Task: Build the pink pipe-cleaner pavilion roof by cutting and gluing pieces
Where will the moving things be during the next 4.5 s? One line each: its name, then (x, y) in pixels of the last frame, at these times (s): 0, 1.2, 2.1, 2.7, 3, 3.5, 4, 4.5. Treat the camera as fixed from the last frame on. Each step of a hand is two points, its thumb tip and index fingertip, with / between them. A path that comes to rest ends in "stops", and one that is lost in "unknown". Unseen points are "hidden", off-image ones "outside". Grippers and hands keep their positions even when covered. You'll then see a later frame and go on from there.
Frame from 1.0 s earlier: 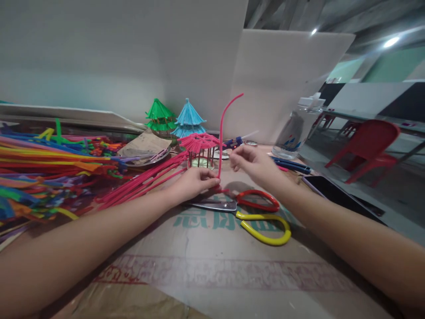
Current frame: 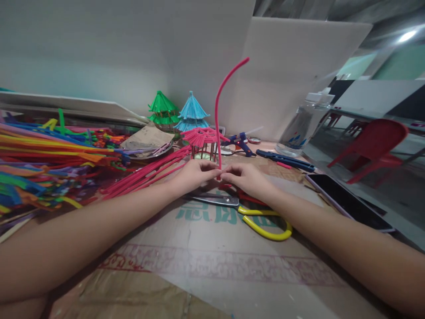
long pink pipe cleaner: (217, 102) (216, 111) (255, 115) (267, 126) (257, 130) (256, 133) (254, 126) (250, 128)
left hand: (222, 172)/(220, 174) (223, 173)/(220, 175) (221, 179)/(223, 182) (221, 179)/(224, 182) (224, 174)/(224, 183) (227, 181)/(226, 186) stops
right hand: (221, 176)/(221, 180) (221, 177)/(221, 183) (220, 173)/(224, 177) (221, 175)/(225, 179) (224, 171)/(227, 176) (225, 171)/(227, 175) (225, 166)/(227, 170) (225, 167)/(230, 172)

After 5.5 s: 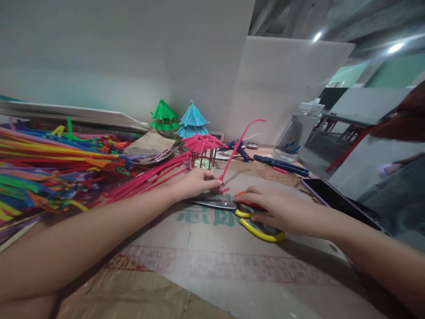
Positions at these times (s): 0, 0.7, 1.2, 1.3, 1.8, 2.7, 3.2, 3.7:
long pink pipe cleaner: (238, 142) (230, 113) (247, 118) (264, 117) (284, 120) (269, 116) hidden hidden
scissors with yellow and red handles: (237, 207) (268, 177) (261, 186) (261, 187) (260, 189) (260, 190) (259, 189) (246, 203)
left hand: (226, 183)/(223, 190) (219, 164)/(217, 169) (223, 173)/(224, 178) (221, 176)/(225, 180) (222, 179)/(228, 183) (223, 180)/(228, 186) (225, 179)/(224, 187) (207, 174)/(205, 180)
right hand: (253, 218)/(235, 205) (260, 189)/(257, 180) (255, 199)/(250, 189) (254, 200)/(249, 190) (254, 202)/(248, 193) (252, 204)/(249, 195) (250, 200)/(249, 192) (254, 211)/(237, 194)

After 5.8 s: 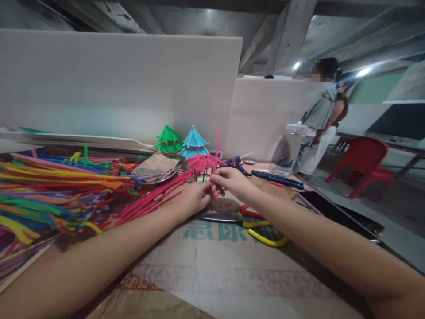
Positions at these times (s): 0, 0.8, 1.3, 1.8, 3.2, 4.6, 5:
long pink pipe cleaner: (218, 149) (232, 163) (229, 162) (233, 157) (231, 169) (228, 167) (223, 164)
short pink pipe-cleaner piece: (217, 191) (220, 189) (220, 190) (222, 193) (223, 196) (223, 198) hidden
left hand: (213, 192)/(215, 193) (221, 190)/(221, 193) (222, 190)/(221, 197) (223, 193)/(224, 199) (225, 198)/(225, 207) (226, 202)/(225, 208) (225, 200)/(223, 205)
right hand: (207, 177)/(213, 182) (221, 190)/(224, 198) (221, 187)/(225, 192) (221, 187)/(226, 192) (222, 188)/(226, 193) (230, 189)/(229, 190) (260, 227)/(242, 214)

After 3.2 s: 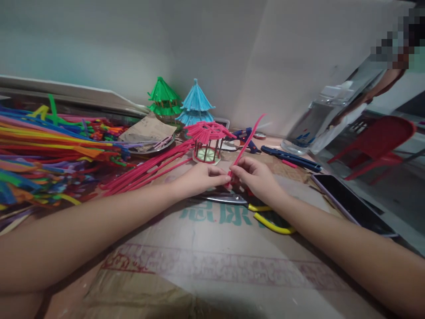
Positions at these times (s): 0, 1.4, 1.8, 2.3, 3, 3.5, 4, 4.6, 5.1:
long pink pipe cleaner: (247, 143) (245, 140) (237, 135) (233, 136) (245, 136) (245, 137) (243, 141) (238, 149) (238, 149)
scissors with yellow and red handles: (248, 203) (248, 203) (249, 201) (264, 210) (277, 189) (276, 190) (276, 190) (277, 190) (262, 206)
short pink pipe-cleaner piece: (230, 175) (229, 177) hidden hidden hidden hidden hidden (230, 177) (224, 167)
left hand: (232, 178)/(230, 187) (232, 182)/(230, 189) (231, 179)/(229, 185) (231, 176)/(228, 182) (231, 182)/(231, 187) (233, 184)/(233, 190) (233, 183)/(233, 189) (234, 182)/(232, 188) (225, 171)/(227, 170)
right hand: (229, 167)/(233, 172) (241, 169)/(238, 169) (268, 212)/(249, 197) (268, 208)/(254, 199) (274, 206)/(265, 191) (274, 206)/(267, 195) (274, 205)/(268, 196) (272, 203)/(269, 197) (267, 224)/(251, 202)

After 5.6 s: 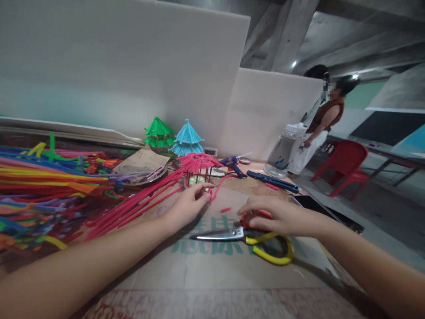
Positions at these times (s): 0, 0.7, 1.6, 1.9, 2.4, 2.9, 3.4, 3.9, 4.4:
long pink pipe cleaner: (222, 181) hidden (236, 177) (232, 175) (229, 176) (229, 173) (227, 176) stops
short pink pipe-cleaner piece: (212, 191) (210, 187) (216, 197) stops
left hand: (212, 193)/(214, 188) (213, 189)/(212, 195) (218, 198)/(217, 204) (218, 202)/(218, 206) (219, 202)/(219, 210) (221, 206)/(219, 213) stops
right hand: (248, 223)/(236, 217) (221, 191)/(219, 191) (221, 195)/(221, 197) (219, 197)/(221, 199) (218, 199)/(221, 201) stops

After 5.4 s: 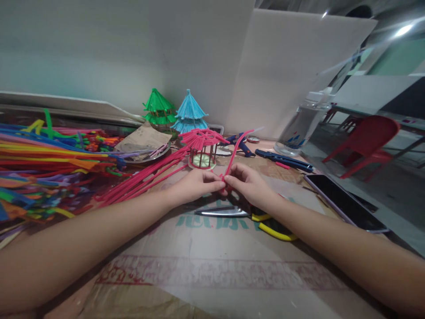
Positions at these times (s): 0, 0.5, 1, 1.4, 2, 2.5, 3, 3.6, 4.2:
short pink pipe-cleaner piece: hidden hidden hidden (231, 188) (231, 188) (228, 184) (223, 179) (220, 178) (220, 177)
right hand: (222, 177)/(226, 179) (221, 178)/(227, 179) (222, 176)/(225, 177) (238, 171)/(240, 172) (225, 199)/(232, 189) (220, 192)/(227, 183) (227, 174)/(225, 177) (223, 178)/(226, 180) (223, 178)/(226, 177)

